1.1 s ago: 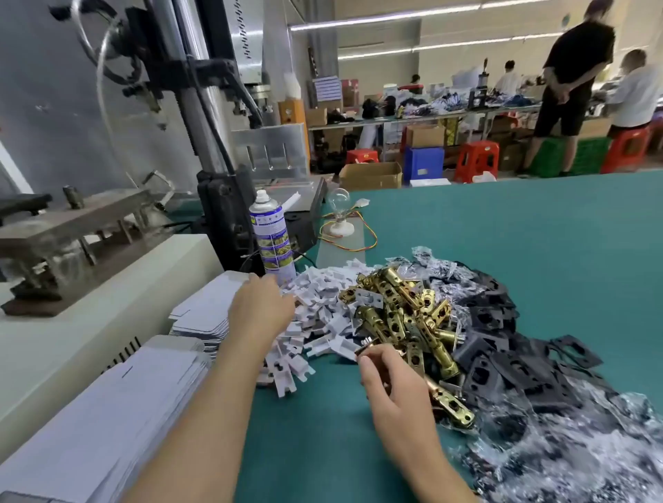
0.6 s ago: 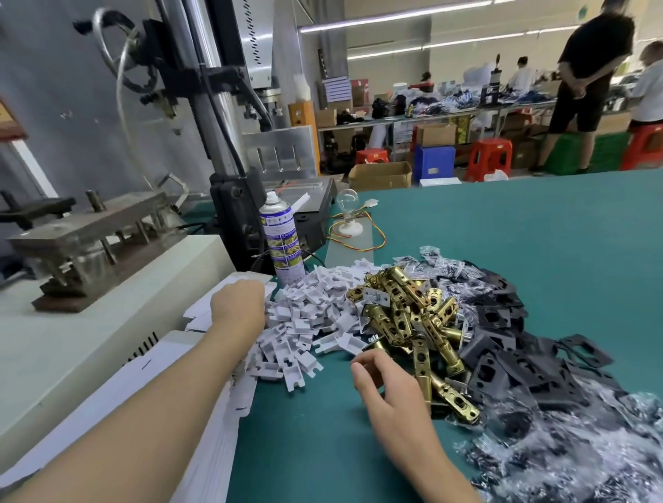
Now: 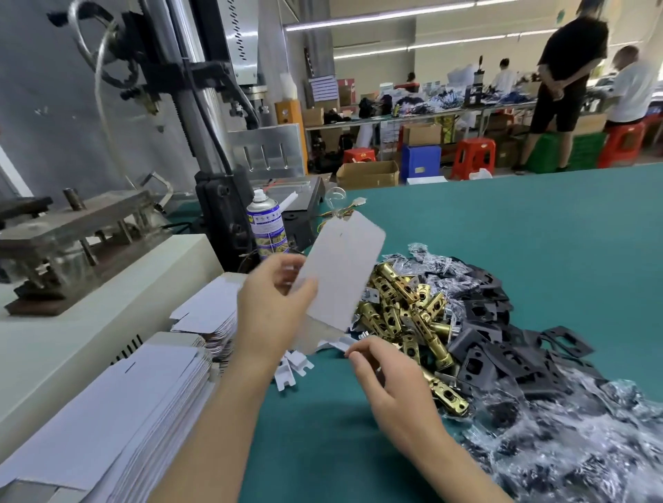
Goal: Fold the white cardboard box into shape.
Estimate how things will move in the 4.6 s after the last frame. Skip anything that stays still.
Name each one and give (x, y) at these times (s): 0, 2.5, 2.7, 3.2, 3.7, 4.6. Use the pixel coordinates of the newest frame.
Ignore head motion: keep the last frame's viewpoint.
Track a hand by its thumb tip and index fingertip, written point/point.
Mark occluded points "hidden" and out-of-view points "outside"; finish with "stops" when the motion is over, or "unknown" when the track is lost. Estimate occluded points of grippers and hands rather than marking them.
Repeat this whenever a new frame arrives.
white cardboard box: (337, 278) (363, 411) (369, 400) (375, 392) (370, 389) (365, 395)
left hand: (311, 280)/(311, 264) (336, 351)/(343, 364) (351, 350)/(349, 337) (354, 367)/(370, 356) (350, 366)/(365, 357) (347, 361)/(336, 319)
right hand: (354, 353)/(349, 362) (363, 383)/(338, 366) (378, 365)/(360, 346) (382, 360)/(377, 339) (383, 366)/(385, 362) (377, 359)/(386, 320)

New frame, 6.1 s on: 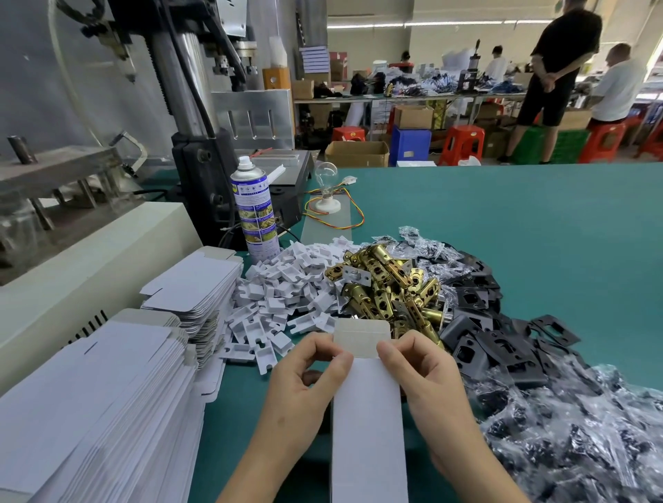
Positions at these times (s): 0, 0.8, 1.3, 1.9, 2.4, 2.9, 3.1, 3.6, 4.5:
white cardboard box: (367, 415) (374, 418) (367, 421) (378, 430) (363, 425) (374, 429) (377, 430) (374, 433) (370, 437)
left hand: (349, 355)/(345, 362) (355, 358)/(354, 351) (351, 357)/(348, 348) (348, 351)/(357, 342) (332, 341)/(341, 331) (342, 352)/(349, 341) (339, 351)/(349, 338) (340, 354)/(354, 347) (348, 350)/(353, 343)
right hand: (379, 345)/(385, 369) (383, 344)/(392, 338) (380, 347)/(391, 343) (372, 344)/(362, 349) (361, 356)/(354, 338) (362, 358)/(356, 342) (365, 354)/(356, 341) (367, 358)/(357, 344) (365, 360)/(367, 369)

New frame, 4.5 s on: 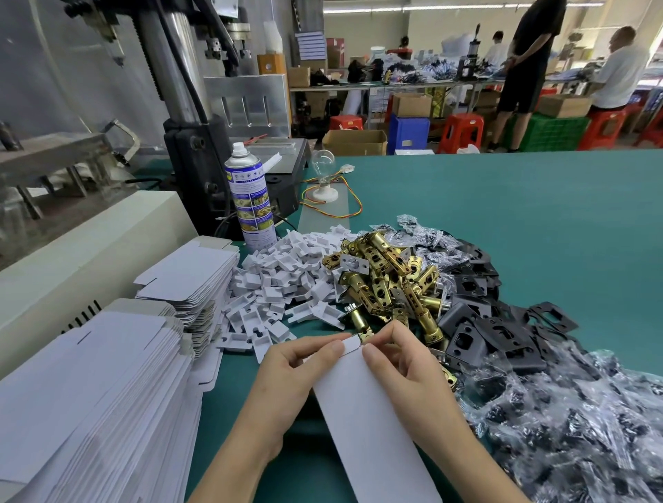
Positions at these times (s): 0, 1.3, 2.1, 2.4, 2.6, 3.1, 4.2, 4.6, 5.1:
white cardboard box: (368, 423) (368, 430) (372, 438) (370, 438) (374, 439) (391, 426) (323, 357) (338, 351) (344, 366)
left hand: (346, 337)/(350, 331) (347, 345)/(344, 357) (344, 356)/(345, 356) (344, 355)/(342, 359) (345, 354)/(346, 362) (347, 343)/(369, 332) (322, 360)/(330, 370) (341, 356)/(341, 326) (349, 376)/(342, 336)
right hand: (363, 347)/(365, 356) (354, 353)/(359, 363) (353, 357)/(356, 364) (353, 359)/(355, 366) (353, 356)/(359, 366) (377, 334)/(373, 340) (332, 382)/(331, 341) (345, 380)/(339, 347) (402, 336)/(389, 322)

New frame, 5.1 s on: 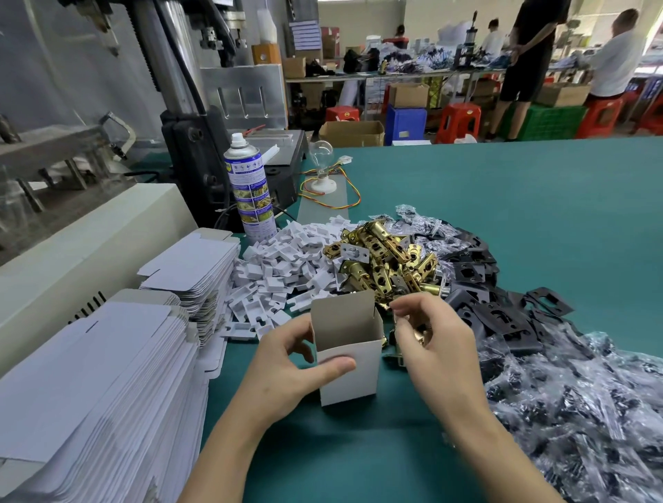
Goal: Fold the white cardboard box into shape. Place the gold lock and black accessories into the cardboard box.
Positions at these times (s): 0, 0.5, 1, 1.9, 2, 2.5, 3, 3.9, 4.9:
white cardboard box: (347, 349) (359, 353) (368, 358) (360, 366) (361, 368) (339, 363) (349, 357) (369, 375) (362, 367)
gold lock latch: (413, 285) (420, 306) (417, 295) (355, 333) (351, 339) (341, 336) (344, 356) (347, 383) hidden
white plastic insert: hidden hidden hidden hidden hidden hidden hidden (320, 283) (369, 343)
left hand: (353, 359)/(345, 322) (364, 366)/(354, 329) (381, 389)/(381, 370) (390, 374)/(385, 333) (391, 379)/(385, 342) (382, 374)/(388, 335) (384, 380)/(395, 349) (377, 420)/(384, 376) (376, 402)/(380, 360)
right hand: (403, 321)/(390, 307) (402, 270)/(403, 250) (410, 258)/(418, 249) (352, 291)/(374, 283) (341, 290)/(367, 285) (325, 331)/(349, 324) (330, 341)/(338, 348) (321, 283)/(315, 275) (378, 326)/(382, 330)

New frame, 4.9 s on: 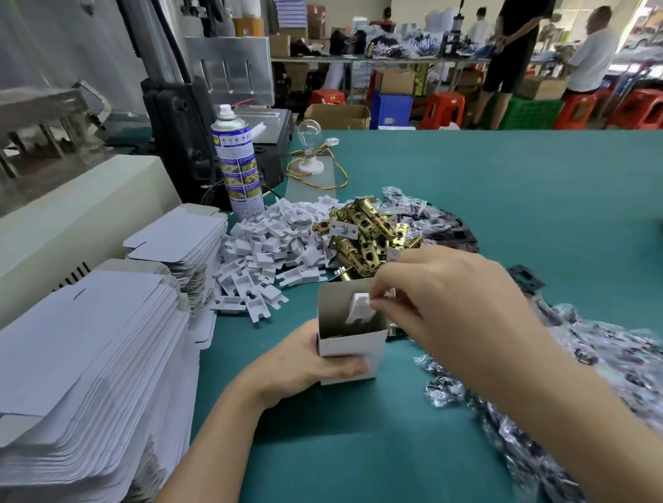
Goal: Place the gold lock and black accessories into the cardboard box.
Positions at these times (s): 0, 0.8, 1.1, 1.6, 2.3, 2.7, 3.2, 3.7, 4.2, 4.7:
white plastic insert: (359, 308) (358, 327) (358, 327) (358, 327) (358, 327) (358, 327) hidden hidden hidden hidden
black strike plate: hidden (433, 285) (433, 280) (442, 258) (393, 280) (374, 293) (368, 314) (362, 311) (365, 313) hidden
right hand: (370, 288)/(373, 294) (434, 289)/(437, 277) (416, 288)/(445, 272) (424, 266)/(430, 229) (397, 274)/(400, 261) (392, 273)/(395, 278) (385, 298)/(384, 299) (383, 297)/(385, 298) (381, 300)/(383, 305) (373, 322)/(358, 319)

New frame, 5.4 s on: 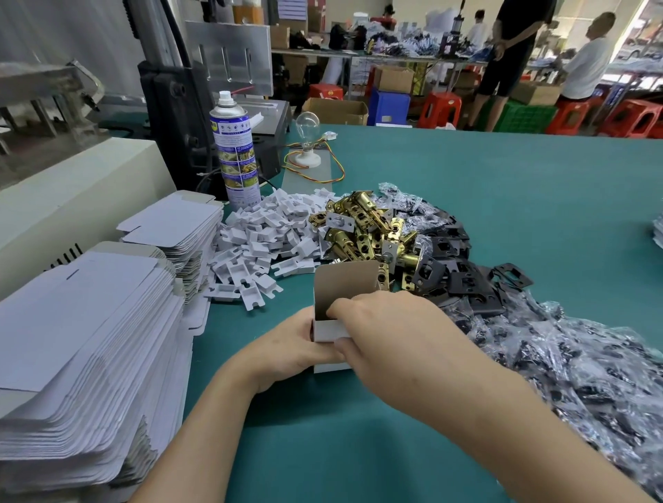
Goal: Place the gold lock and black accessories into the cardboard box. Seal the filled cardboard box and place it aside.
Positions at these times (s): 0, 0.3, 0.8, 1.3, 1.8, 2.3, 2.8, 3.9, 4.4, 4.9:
white cardboard box: (334, 316) (342, 317) (345, 317) (342, 316) (338, 319) (339, 316) (340, 312) (344, 328) stops
small clear bag of screws: hidden hidden (428, 352) (413, 322) (333, 287) (349, 298) (349, 298) hidden hidden hidden
left hand: (357, 351)/(362, 328) (359, 347)/(367, 314) (354, 348)/(360, 323) (353, 349)/(357, 317) (356, 343)/(361, 311) (355, 341)/(360, 311) (334, 288)/(368, 282) (351, 298)/(351, 283) (345, 301)/(348, 299) (338, 290)/(346, 277)
right hand: (341, 330)/(342, 324) (357, 295)/(344, 281) (425, 363)/(423, 330) (415, 318)/(406, 306) (375, 301)/(332, 286) (366, 277)/(336, 264) (364, 276)/(349, 282) (362, 304)/(348, 292) (351, 303)/(344, 296) (362, 294)/(348, 283)

